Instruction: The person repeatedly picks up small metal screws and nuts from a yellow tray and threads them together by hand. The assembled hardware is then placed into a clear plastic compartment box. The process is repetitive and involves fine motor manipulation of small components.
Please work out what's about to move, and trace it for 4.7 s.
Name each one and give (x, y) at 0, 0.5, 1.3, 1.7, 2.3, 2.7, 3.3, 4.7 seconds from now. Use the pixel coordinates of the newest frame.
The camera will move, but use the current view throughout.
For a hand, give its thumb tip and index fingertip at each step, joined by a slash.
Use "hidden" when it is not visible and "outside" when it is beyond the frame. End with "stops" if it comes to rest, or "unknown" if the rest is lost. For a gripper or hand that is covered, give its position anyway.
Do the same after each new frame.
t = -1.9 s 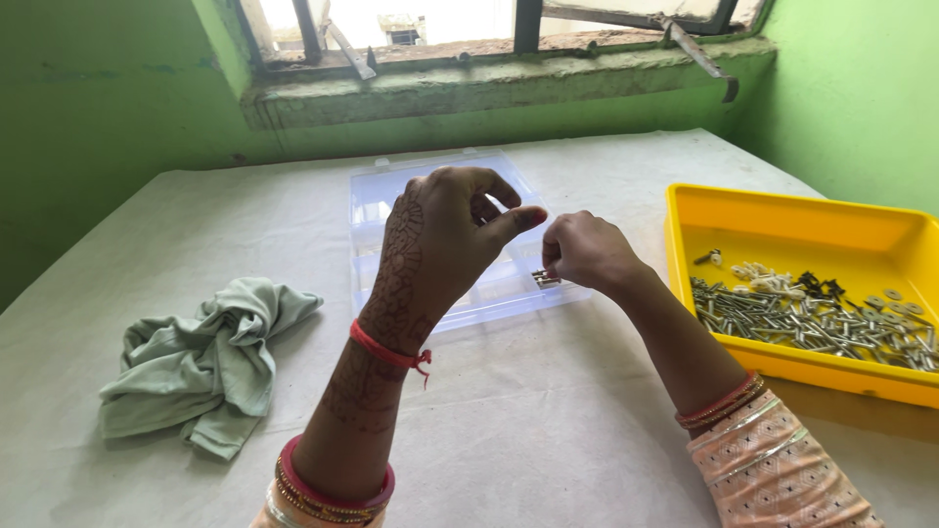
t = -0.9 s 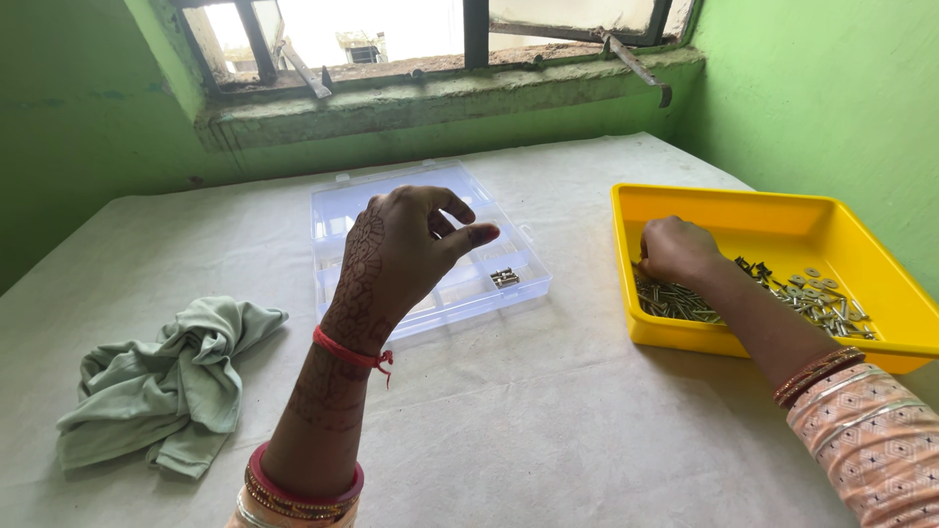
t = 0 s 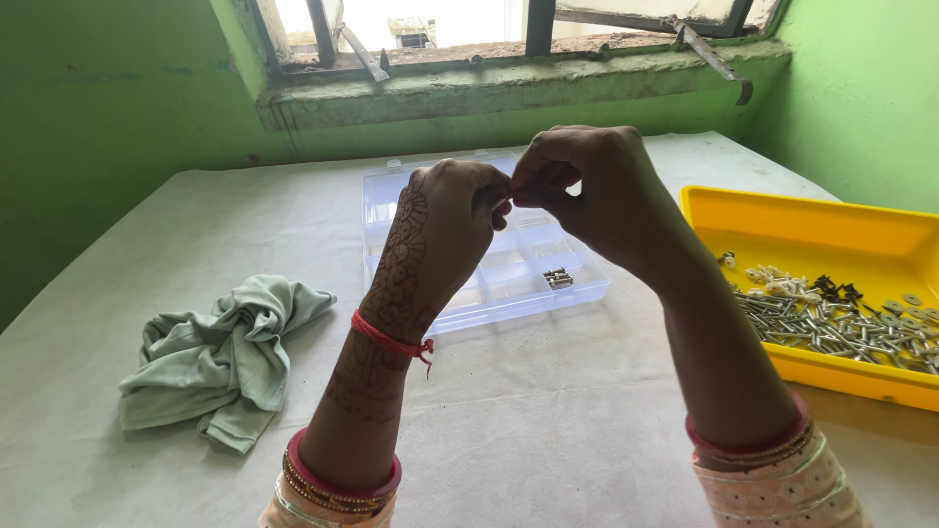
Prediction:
silver metal screw: (511, 192) (505, 176) (503, 170) (506, 177) (513, 178) (512, 174) (511, 171) (510, 166)
left hand: (504, 186)/(512, 197) (497, 168)/(497, 173) (501, 162)/(492, 170) (504, 159)/(495, 176) (494, 157)/(494, 175) (497, 159)/(494, 176) (485, 155)/(494, 168) (502, 148)/(499, 163)
right hand: (515, 190)/(514, 178) (519, 181)/(517, 171) (511, 176)/(509, 160) (511, 180)/(510, 166) (526, 185)/(518, 172) (525, 177)/(516, 160) (521, 180)/(518, 157) (520, 170)/(513, 156)

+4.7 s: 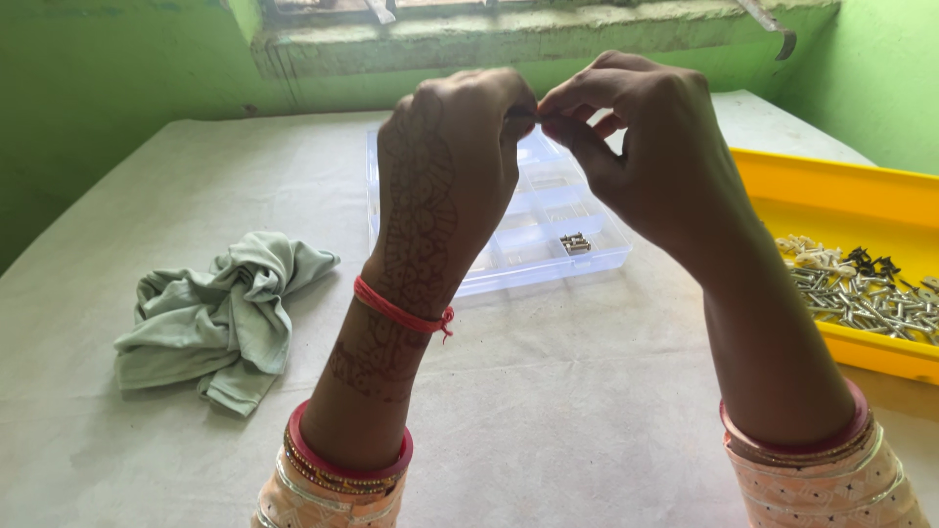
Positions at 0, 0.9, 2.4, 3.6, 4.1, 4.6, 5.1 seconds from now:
right hand: (546, 122)/(538, 105) (546, 124)/(538, 107) (547, 125)/(546, 96) (552, 112)/(549, 88) (555, 118)/(543, 99) (550, 118)/(548, 100) (553, 134)/(545, 114)

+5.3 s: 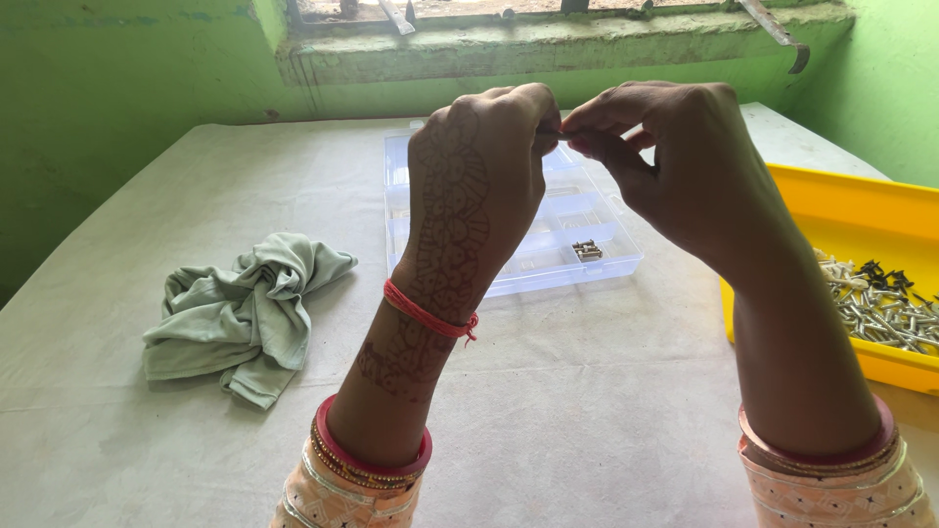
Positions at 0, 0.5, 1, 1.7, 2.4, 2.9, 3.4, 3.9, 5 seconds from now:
silver metal screw: (560, 135) (560, 138) (569, 133) (567, 170) (570, 191) (568, 201) (548, 175) (582, 154) (585, 151)
left hand: (541, 108)/(544, 130) (538, 107)/(538, 138) (564, 120)/(544, 135) (551, 149)/(542, 172) (545, 186)/(542, 195) (557, 175)/(547, 192) (537, 156)/(523, 168) (563, 122)/(556, 157) (556, 127)/(553, 161)
right hand: (575, 137)/(558, 121) (574, 142)/(562, 128) (571, 134)/(563, 121) (567, 173)/(559, 163) (572, 198)/(570, 185) (568, 208)/(565, 190) (556, 184)/(545, 170) (592, 160)/(584, 141) (594, 163)/(585, 141)

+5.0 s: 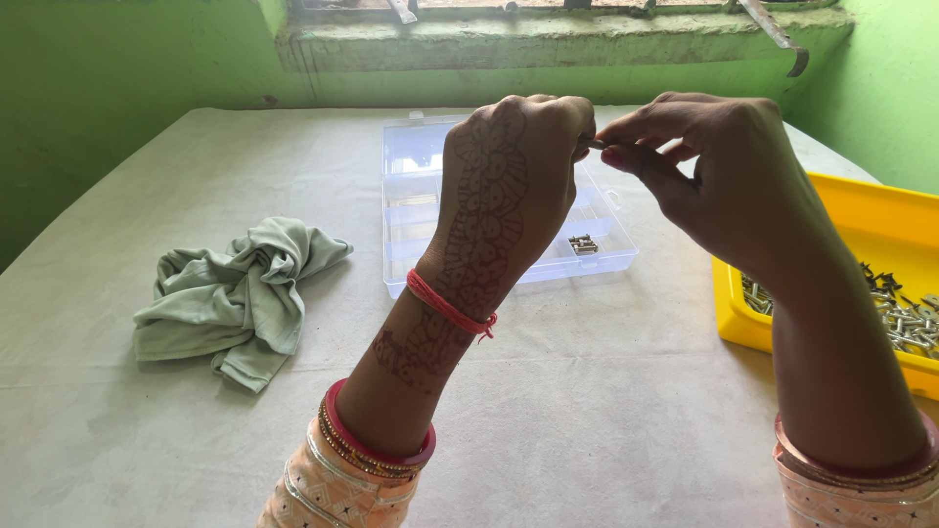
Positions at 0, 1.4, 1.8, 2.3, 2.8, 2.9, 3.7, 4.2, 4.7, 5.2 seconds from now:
silver metal screw: (596, 144) (599, 144) (594, 140) (593, 148) (595, 151) (597, 148) (595, 143) (584, 165) (584, 179) (582, 246)
left hand: (568, 119)/(563, 153) (569, 117)/(566, 153) (576, 117)/(566, 150) (583, 127)/(566, 156) (580, 125)/(565, 164) (572, 118)/(564, 159) (579, 119)/(578, 142) (570, 143)/(556, 170) (551, 239)/(523, 226) (533, 231)/(532, 241)
right hand: (605, 155)/(597, 133) (609, 155)/(601, 130) (614, 151)/(601, 127) (609, 148)/(602, 130) (610, 148)/(599, 133) (609, 154)/(598, 139) (609, 153)/(598, 131) (590, 172)/(585, 155) (598, 185)/(588, 172) (596, 245)/(590, 243)

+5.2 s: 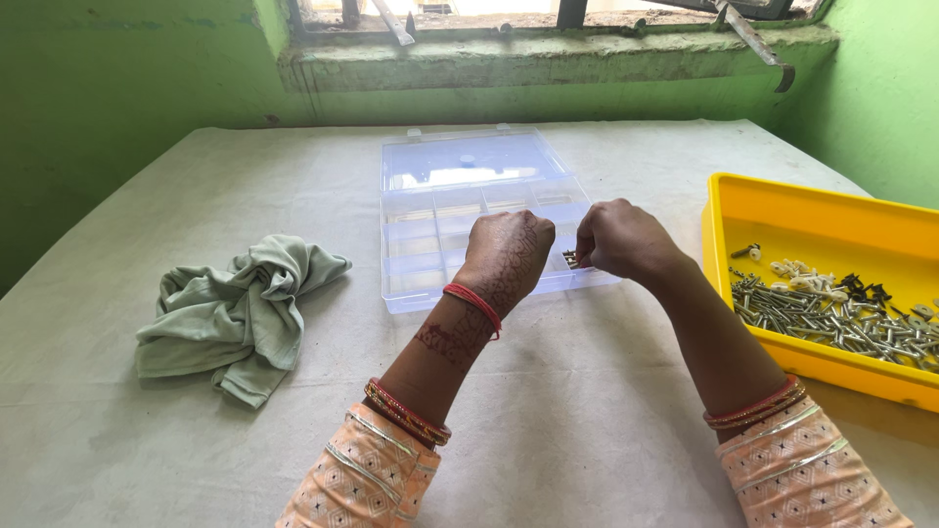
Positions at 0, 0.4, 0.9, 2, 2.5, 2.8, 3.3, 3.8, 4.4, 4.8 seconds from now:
silver metal screw: hidden hidden hidden hidden (859, 340) (830, 225) (562, 213) (556, 173) (556, 179) (555, 186)
left hand: (528, 245)/(527, 255) (527, 244)/(529, 250) (546, 251)/(530, 240) (568, 250)/(543, 232) (570, 249)/(543, 230) (569, 241)/(543, 228) (571, 196)/(560, 189) (546, 160)/(550, 150) (533, 158)/(529, 184) (544, 162)/(535, 180)
right hand: (590, 258)/(585, 257) (587, 257)/(584, 255) (592, 237)/(590, 228) (831, 324)/(849, 313) (861, 353)/(861, 337) (823, 241)/(824, 226) (563, 175)/(577, 163) (564, 179)/(555, 163) (565, 191)/(557, 182) (563, 188)/(553, 181)

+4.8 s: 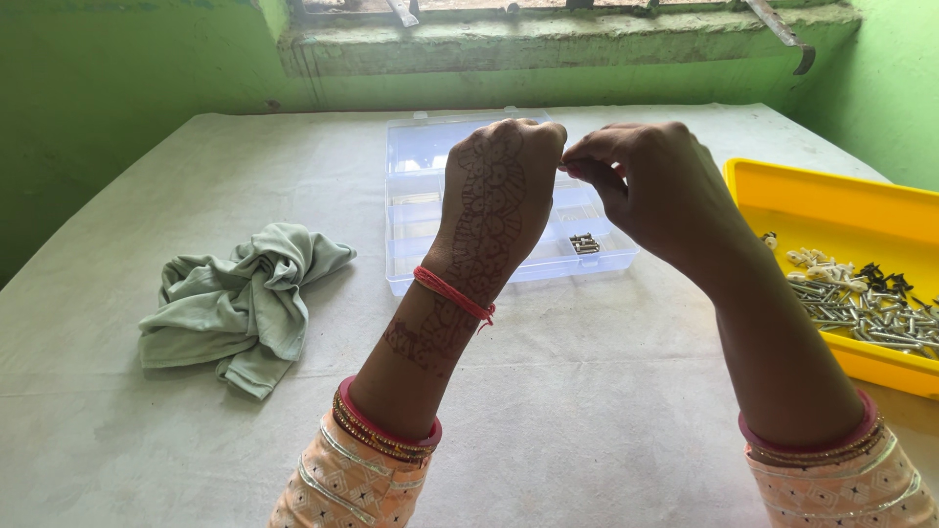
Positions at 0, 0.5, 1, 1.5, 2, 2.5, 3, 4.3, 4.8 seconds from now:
right hand: (572, 167)/(561, 161) (567, 175)/(569, 163) (581, 175)/(580, 164) (576, 183)/(568, 168) (579, 166)/(568, 159) (584, 162)/(580, 154) (589, 158)/(570, 147) (583, 156)/(566, 144) (587, 157)/(578, 148)

